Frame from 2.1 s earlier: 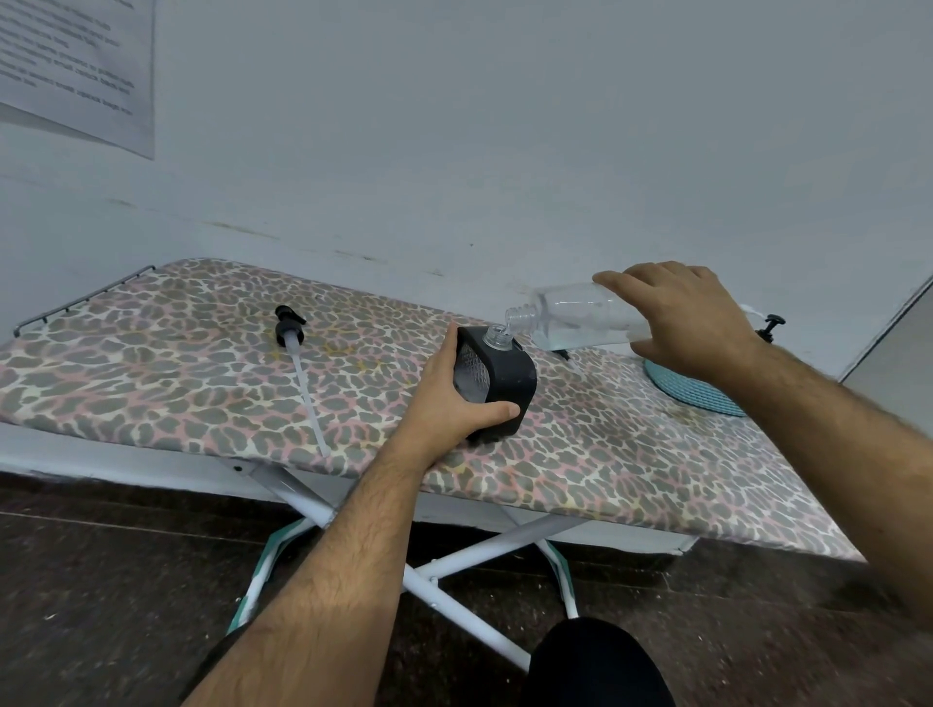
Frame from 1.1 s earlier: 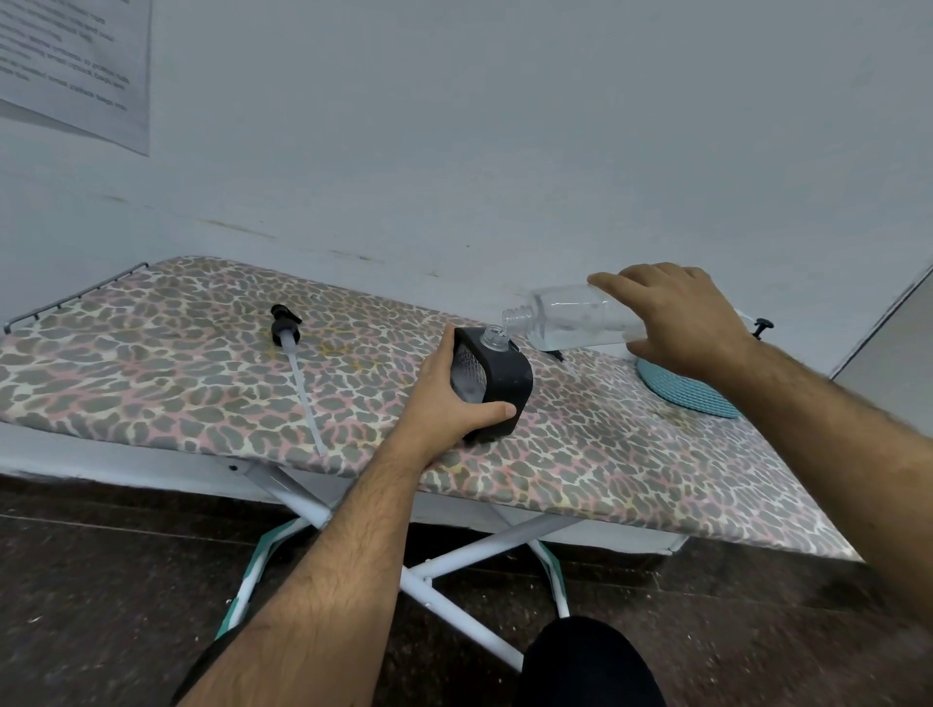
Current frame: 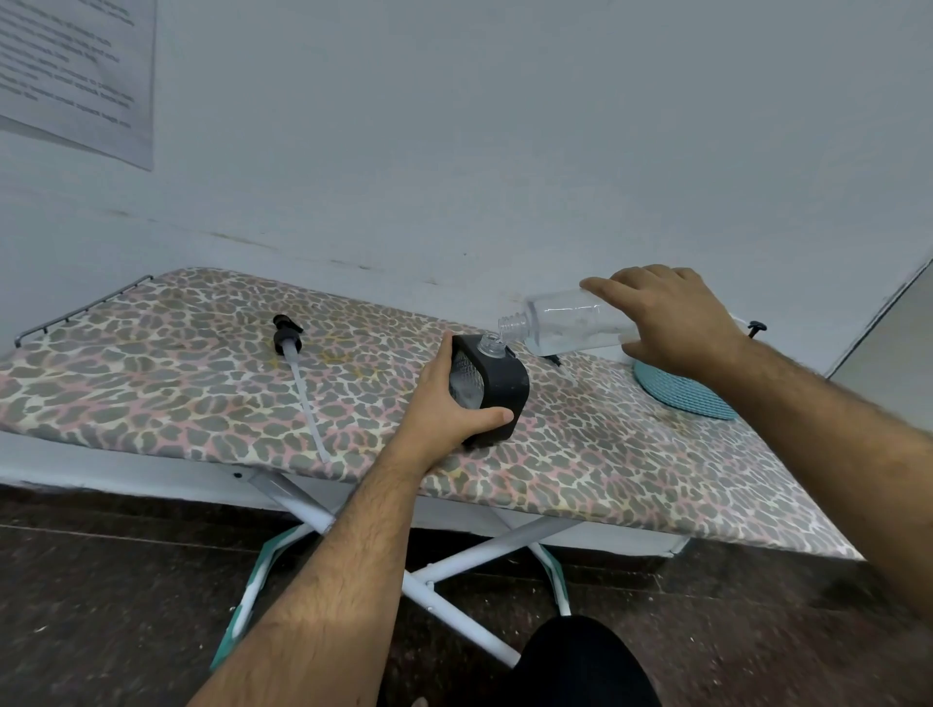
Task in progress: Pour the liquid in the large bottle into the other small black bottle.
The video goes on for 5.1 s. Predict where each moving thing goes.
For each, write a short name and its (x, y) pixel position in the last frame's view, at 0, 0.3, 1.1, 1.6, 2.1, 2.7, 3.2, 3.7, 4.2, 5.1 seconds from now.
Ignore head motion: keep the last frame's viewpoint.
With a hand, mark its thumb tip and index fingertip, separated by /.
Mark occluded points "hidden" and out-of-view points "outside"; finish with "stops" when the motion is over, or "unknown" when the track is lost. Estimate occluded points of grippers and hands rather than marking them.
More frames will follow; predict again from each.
right hand: (626, 335)/(589, 277) (626, 333)/(589, 275) (630, 329)/(588, 274) (629, 327)/(587, 271) (625, 326)/(586, 268) (627, 319)/(583, 266) (627, 316)/(583, 264) (626, 313)/(582, 262) (624, 312)/(580, 261) (622, 307)/(574, 258)

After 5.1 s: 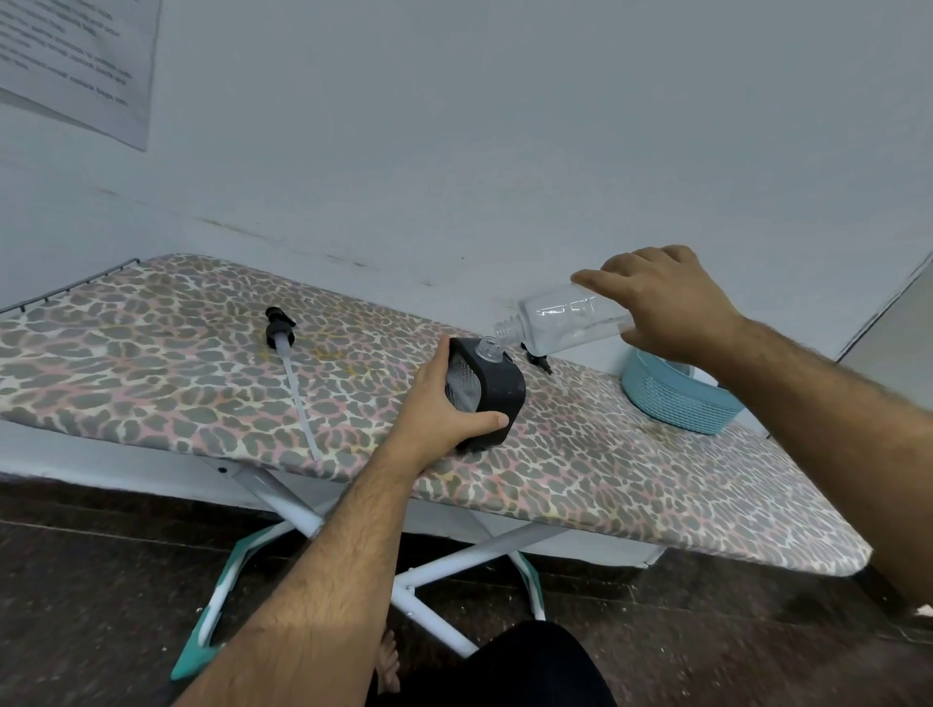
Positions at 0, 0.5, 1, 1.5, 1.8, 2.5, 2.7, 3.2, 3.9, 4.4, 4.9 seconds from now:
large clear plastic bottle: (588, 313) (589, 311) (589, 309) (587, 304) (585, 302) (577, 296) (576, 292) (572, 288) (561, 280) (549, 275) (543, 275)
right hand: (622, 318)/(579, 267) (629, 311)/(581, 264) (629, 308)/(579, 264) (628, 305)/(576, 260) (628, 301)/(575, 258) (626, 283)/(565, 251) (628, 274)/(564, 249) (625, 268)/(557, 244) (603, 250)/(538, 236) (583, 253)/(521, 236) (572, 247)/(519, 237)

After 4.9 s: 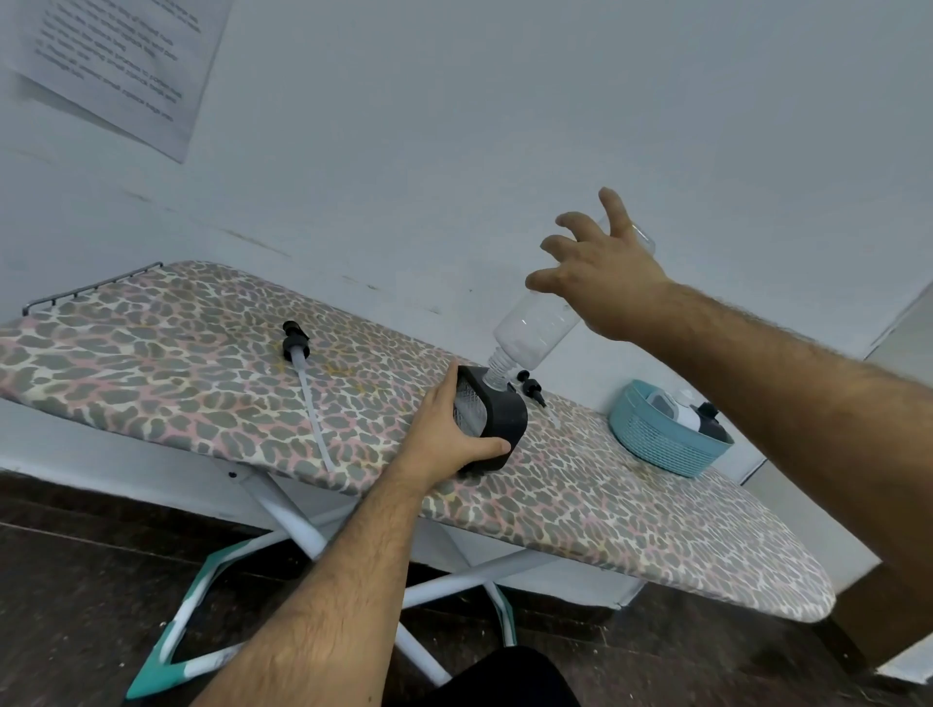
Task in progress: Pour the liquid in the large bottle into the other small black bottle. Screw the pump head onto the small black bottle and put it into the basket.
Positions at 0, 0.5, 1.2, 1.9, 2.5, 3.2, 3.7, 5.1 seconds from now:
large clear plastic bottle: (551, 313) (546, 307) (545, 307) (545, 311) (587, 364) (561, 403) (559, 404) (469, 349)
small black square bottle with clear window: (490, 417) (491, 415) (490, 413) (491, 418) (490, 417) (489, 416) (482, 418) (440, 411)
left hand: (510, 444)/(451, 359) (512, 442)/(452, 357) (511, 441)/(452, 358) (511, 444)/(454, 360) (511, 446)/(465, 366) (514, 446)/(464, 361) (512, 440)/(471, 361) (477, 437)/(424, 348)
right hand: (579, 291)/(532, 278) (572, 283)/(529, 274) (575, 288)/(532, 275) (578, 288)/(531, 279) (617, 375)/(579, 325) (540, 427)/(575, 385) (526, 420)/(568, 399) (474, 384)/(526, 359)

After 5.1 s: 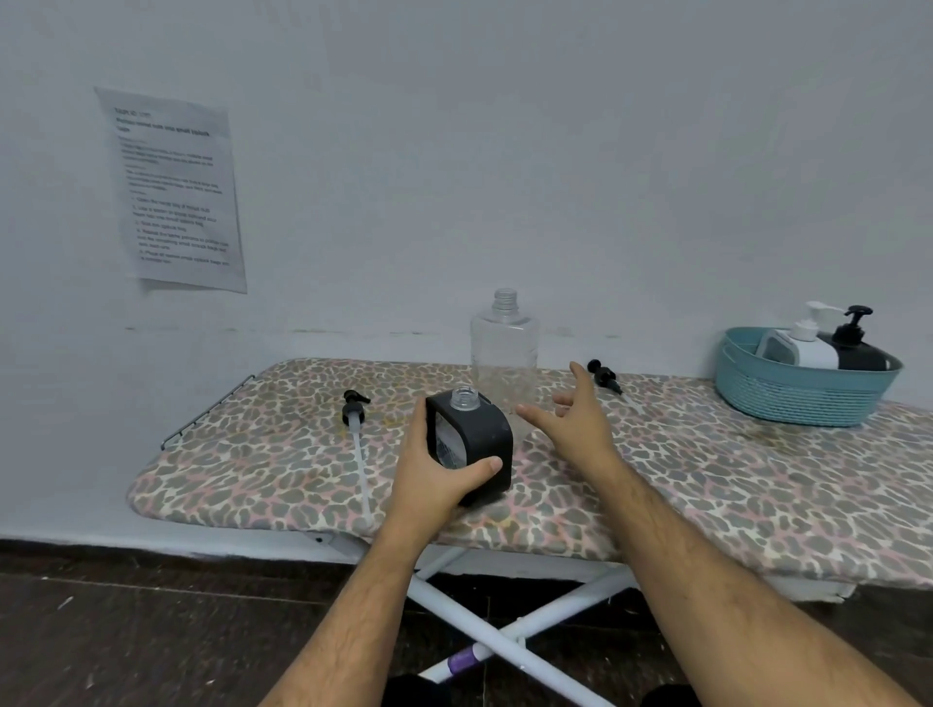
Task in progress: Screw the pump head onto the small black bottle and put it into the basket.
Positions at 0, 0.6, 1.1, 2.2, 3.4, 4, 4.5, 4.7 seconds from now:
small black square bottle with clear window: (469, 445) (600, 446) (624, 422) (612, 428) (617, 424) (624, 425) (634, 430) (630, 430)
black pump head with short tube: (604, 376) (604, 376) (616, 366) (653, 365) (647, 333) (625, 366) (639, 369) (634, 367)
left hand: (506, 464)/(445, 386) (646, 470)/(570, 390) (655, 445)/(592, 364) (647, 451)/(577, 377) (660, 456)/(595, 385) (667, 461)/(606, 387) (608, 411)/(592, 382) (608, 388)/(603, 367)
right hand: (516, 402)/(574, 358) (646, 402)/(664, 388) (624, 364)/(638, 353) (638, 361)/(652, 350) (630, 340)/(657, 326) (616, 381)/(619, 361) (637, 385)/(623, 360) (636, 385)/(619, 363)

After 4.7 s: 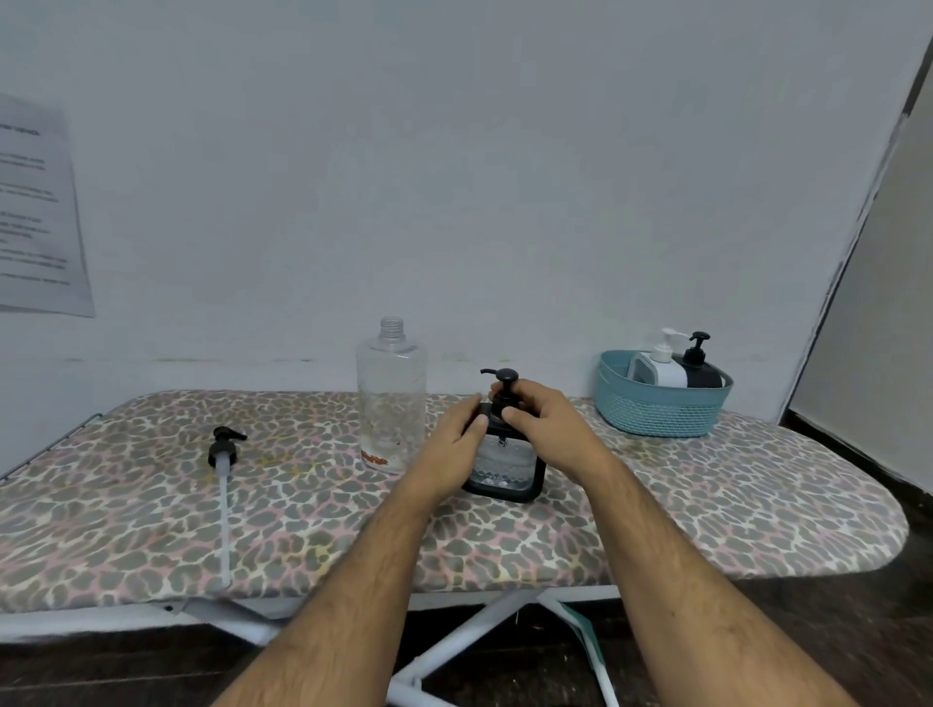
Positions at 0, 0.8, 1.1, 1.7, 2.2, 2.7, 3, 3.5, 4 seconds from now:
left hand: (481, 415)/(479, 394) (494, 431)/(478, 406) stops

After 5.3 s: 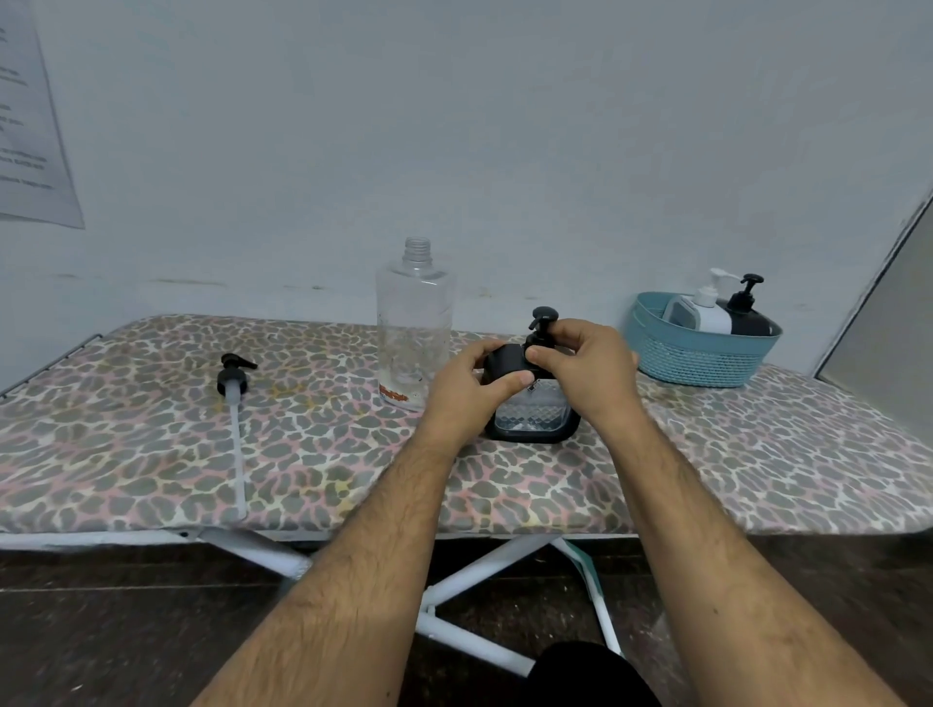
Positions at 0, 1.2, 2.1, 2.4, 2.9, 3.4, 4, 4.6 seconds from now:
small black square bottle with clear window: (531, 395) (536, 400) (718, 280) (711, 269) (687, 293) (674, 306) (673, 312) (670, 316)
black pump head with short tube: (541, 331) (540, 338) (758, 218) (745, 214) (704, 244) (683, 265) (681, 282) (681, 287)
left hand: (528, 374)/(502, 342) (516, 381)/(501, 337) (652, 333)/(626, 307) (659, 333)/(647, 296) (653, 363)/(655, 309) (628, 358)/(653, 309) (620, 362)/(651, 312) (621, 362)/(652, 310)
right hand: (529, 342)/(533, 329) (568, 405)/(568, 356) (729, 281)/(766, 270) (711, 263)/(754, 262) (678, 288)/(723, 287) (662, 297)/(703, 283) (669, 317)/(705, 317) (688, 321)/(692, 320)

